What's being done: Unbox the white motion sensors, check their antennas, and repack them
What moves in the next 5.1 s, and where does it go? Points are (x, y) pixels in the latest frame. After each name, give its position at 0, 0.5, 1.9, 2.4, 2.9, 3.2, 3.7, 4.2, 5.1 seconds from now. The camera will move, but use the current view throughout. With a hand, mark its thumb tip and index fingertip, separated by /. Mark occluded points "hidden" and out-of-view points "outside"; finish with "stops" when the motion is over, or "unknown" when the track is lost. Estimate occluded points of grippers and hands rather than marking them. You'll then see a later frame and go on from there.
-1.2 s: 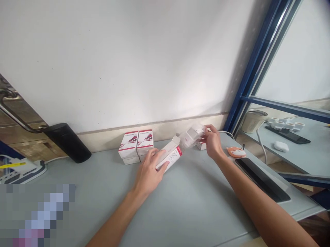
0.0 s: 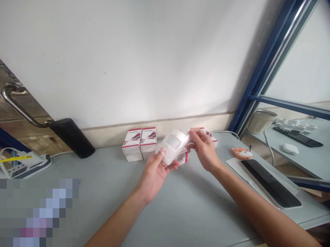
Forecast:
white motion sensor with antenna: (173, 146) (174, 148) (168, 153) (171, 160) (174, 164) (182, 173) (183, 176) (183, 178) (184, 179)
clear plastic bag: (175, 144) (177, 145) (193, 136) (193, 138) (194, 140) stops
left hand: (163, 148)/(171, 149) (161, 148)/(171, 145) (169, 156)/(175, 152) (165, 156)/(176, 156) (168, 161)/(181, 161) (176, 166)/(189, 165) (178, 170)/(188, 175) (178, 172)/(189, 171) (179, 168)/(189, 173)
right hand: (191, 131)/(189, 137) (196, 128)/(194, 135) (197, 129)/(198, 130) (187, 136)/(183, 138) (185, 135)/(183, 144) (214, 118)/(210, 125) (226, 116)/(223, 124) (222, 119)/(220, 124) (230, 115)/(225, 123)

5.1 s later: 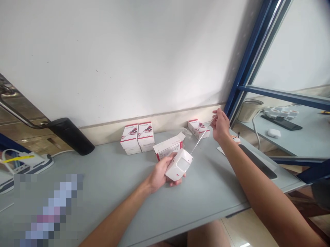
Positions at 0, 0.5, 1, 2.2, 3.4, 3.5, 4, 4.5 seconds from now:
white motion sensor with antenna: (179, 165) (170, 156) (155, 146) (172, 157) (171, 154) (171, 154) (168, 151) (166, 150)
clear plastic bag: (187, 132) hidden hidden (189, 132) (182, 131) (182, 129) (174, 127) (175, 127)
left hand: (173, 156)/(183, 160) (163, 146)/(177, 152) (152, 142)/(162, 146) (166, 147)/(181, 151) (164, 143)/(174, 141) (164, 143)/(174, 141) (160, 141)/(173, 139) (159, 143)/(169, 141)
right hand: (218, 106)/(214, 114) (183, 124)/(184, 134) (183, 131)/(175, 125) (201, 121)/(199, 122) (190, 129)/(189, 122) (188, 129)/(186, 117) (176, 133)/(174, 122) (170, 147)/(162, 134)

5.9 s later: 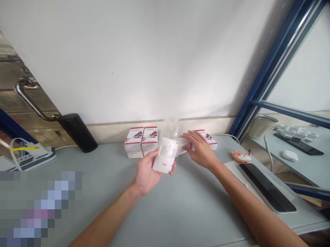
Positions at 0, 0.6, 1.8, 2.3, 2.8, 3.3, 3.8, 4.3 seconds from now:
white motion sensor with antenna: (166, 155) (177, 162) (182, 159) (178, 160) (176, 159) (164, 148) (163, 149) (167, 146)
clear plastic bag: (170, 134) (182, 144) (183, 154) (178, 156) (177, 155) (164, 148) (163, 149) (167, 146)
left hand: (159, 150)/(171, 151) (178, 161)/(178, 155) (178, 171)/(174, 163) (179, 169)/(176, 159) (181, 169)/(176, 156) (160, 145)/(163, 143) (160, 146)/(162, 142) (167, 154)/(151, 135)
right hand: (184, 147)/(180, 138) (182, 159)/(175, 154) (186, 169)/(181, 165) (182, 175)/(175, 167) unknown

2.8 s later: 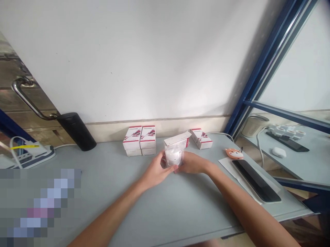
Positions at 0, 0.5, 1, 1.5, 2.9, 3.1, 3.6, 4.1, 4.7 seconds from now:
white motion sensor with antenna: (174, 156) (162, 146) (161, 146) (165, 144) (168, 156) (168, 147) (171, 147) (163, 148) (173, 154)
clear plastic bag: (174, 152) (162, 146) (161, 146) (165, 144) (168, 156) (168, 147) (171, 147) (164, 147) (173, 154)
left hand: (178, 166)/(174, 154) (158, 143)/(161, 142) (159, 144)/(160, 140) (165, 151)/(150, 133) (162, 147)/(168, 145) (157, 147)/(167, 143) (171, 152)/(167, 159) (155, 141)/(161, 152) (179, 141)/(178, 145)

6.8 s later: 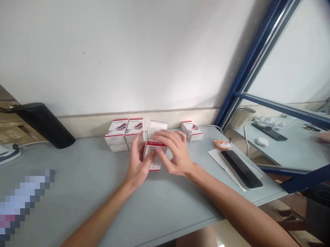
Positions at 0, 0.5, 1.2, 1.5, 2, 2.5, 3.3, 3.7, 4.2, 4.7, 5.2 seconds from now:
white and red sensor box: (156, 154) (160, 154) (159, 153) (158, 154) (152, 146) (147, 134) (116, 128) (115, 124) stops
white and red sensor box: (192, 131) (192, 131) (192, 131) (192, 131) (192, 131) (192, 131) (192, 131) (192, 131) (189, 130) (169, 136) (161, 142)
left hand: (155, 150)/(143, 133) (160, 154)/(152, 145) (156, 149)/(143, 133) (157, 150)/(149, 135) (147, 143)/(136, 139) (117, 138)/(117, 134) (110, 138)/(110, 131) (112, 136)/(112, 134) (117, 141)/(106, 136) (161, 144)/(158, 139) (162, 156)/(152, 142)
right hand: (159, 150)/(152, 140) (165, 136)/(165, 139) (164, 136)/(166, 135) (166, 136)/(166, 137) (158, 147)/(161, 130) (155, 151)/(159, 134) (120, 138)/(109, 130) (139, 133)/(131, 124) (188, 131)/(191, 121) (176, 130)/(170, 130) (178, 127)/(171, 128)

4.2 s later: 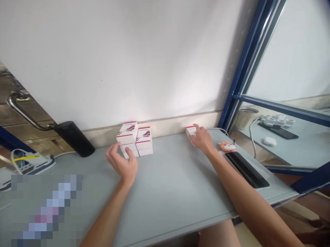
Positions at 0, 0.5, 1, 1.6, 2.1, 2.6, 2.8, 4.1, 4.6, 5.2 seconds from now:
white and red sensor box: (192, 134) (174, 141) (167, 146) (159, 149) (161, 148) (158, 149) (158, 149) (158, 148) (158, 149) (160, 151)
small white printed packet: hidden hidden hidden hidden (163, 145) (162, 147) (163, 146) (163, 144) (178, 144) (179, 145)
left hand: (130, 148)/(121, 144) (167, 149)/(164, 144) (169, 159)/(159, 147) (166, 156)/(153, 138) (164, 154)/(156, 141) (159, 153)/(156, 142) (160, 152)/(159, 142) (159, 151)/(157, 142) (161, 152)/(156, 141) (164, 154)/(159, 141)
right hand: (192, 135)/(194, 125) (180, 135)/(175, 136) (181, 132)/(175, 134) (174, 152)/(160, 140) (175, 143)/(172, 147) (171, 146)/(161, 144) (166, 149)/(161, 145) (174, 153)/(162, 148) (172, 142)/(169, 144) (181, 134)/(181, 134)

